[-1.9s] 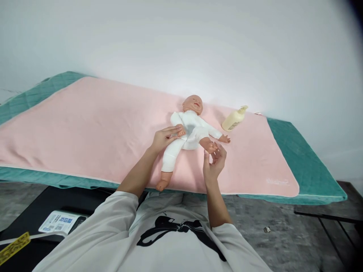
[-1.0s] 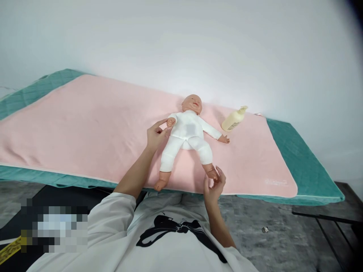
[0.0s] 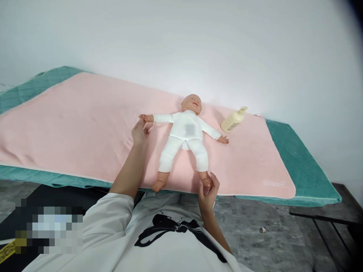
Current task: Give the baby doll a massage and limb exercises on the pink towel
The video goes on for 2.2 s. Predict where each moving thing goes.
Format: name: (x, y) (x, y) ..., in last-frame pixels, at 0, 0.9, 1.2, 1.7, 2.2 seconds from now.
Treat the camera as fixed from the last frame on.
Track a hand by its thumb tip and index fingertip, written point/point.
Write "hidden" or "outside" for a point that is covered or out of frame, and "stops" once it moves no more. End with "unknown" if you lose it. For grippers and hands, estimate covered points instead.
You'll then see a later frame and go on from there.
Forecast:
left hand: (143, 117)/(145, 117) (178, 136)/(180, 128) (178, 138)/(181, 130) (170, 127)/(167, 119) (152, 118)/(151, 114)
right hand: (202, 183)/(210, 175) (203, 149)/(212, 142) (201, 146)/(211, 139) (208, 158)/(219, 151) (212, 171)/(223, 163)

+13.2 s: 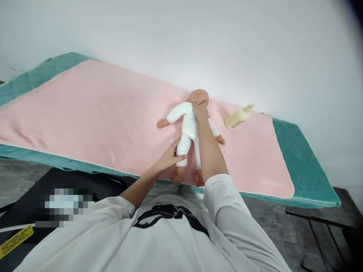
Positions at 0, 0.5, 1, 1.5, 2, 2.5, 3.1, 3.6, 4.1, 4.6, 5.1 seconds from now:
left hand: (188, 156)/(183, 135) (180, 149)/(177, 135) (188, 133)/(190, 128) (195, 138)/(195, 136) (195, 139)/(195, 137) (197, 133)/(196, 134) (197, 132)/(196, 133) (197, 132)/(197, 132) (195, 128)/(197, 126) (195, 129)/(198, 126) (196, 128)/(199, 120)
right hand: (194, 100)/(207, 101) (191, 102)/(205, 99) (205, 127)/(206, 119) (203, 141)/(197, 140) (201, 140)/(197, 139) (203, 136)/(198, 134) (202, 133)/(197, 133) (202, 132)/(197, 132) (203, 132)/(200, 127) (203, 131)/(198, 127) (205, 129)/(202, 123)

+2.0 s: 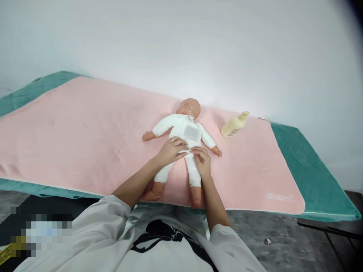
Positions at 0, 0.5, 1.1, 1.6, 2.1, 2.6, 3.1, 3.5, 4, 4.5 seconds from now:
left hand: (188, 153)/(189, 150) (189, 147)/(189, 147) (190, 145)/(189, 146) (190, 145)/(190, 145) (187, 142)/(190, 139) (188, 142)/(191, 138) (188, 141)/(192, 132) (189, 140)/(192, 135) (190, 138)/(193, 133) (189, 132)/(193, 131)
right hand: (195, 153)/(190, 153) (197, 149)/(191, 148) (196, 146)/(190, 146) (196, 145)/(191, 145) (197, 145)/(193, 140) (197, 144)/(191, 140) (198, 141)/(195, 136) (196, 140)/(193, 135) (197, 137)/(194, 131) (197, 132)/(192, 130)

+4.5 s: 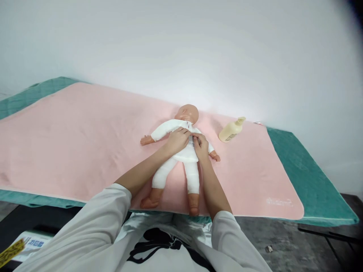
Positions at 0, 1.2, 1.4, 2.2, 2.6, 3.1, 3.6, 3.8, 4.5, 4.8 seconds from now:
left hand: (188, 137)/(192, 136) (185, 135)/(191, 134) (185, 135)/(191, 134) (185, 132)/(189, 129) (185, 133)/(189, 130) (178, 142)/(184, 146) (182, 153)/(185, 160) (183, 154)/(186, 159) (181, 149)/(185, 154) (181, 150)/(186, 154)
right hand: (195, 137)/(190, 135) (193, 136)/(188, 132) (192, 136)/(188, 132) (191, 135)/(189, 128) (191, 135)/(188, 130) (200, 149)/(195, 145) (193, 158)/(187, 158) (192, 156)/(187, 158) (194, 155)/(188, 153) (193, 154)/(187, 154)

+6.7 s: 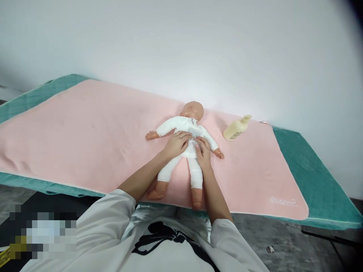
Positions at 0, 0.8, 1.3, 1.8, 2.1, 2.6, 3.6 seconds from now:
left hand: (187, 141)/(194, 138) (190, 136)/(195, 133) (191, 133)/(194, 131) (190, 133)/(195, 130) (190, 132)/(193, 128) stops
right hand: (197, 145)/(194, 139) (199, 140)/(196, 134) (197, 133)/(193, 131) (197, 133)/(193, 130) (196, 132)/(192, 128) stops

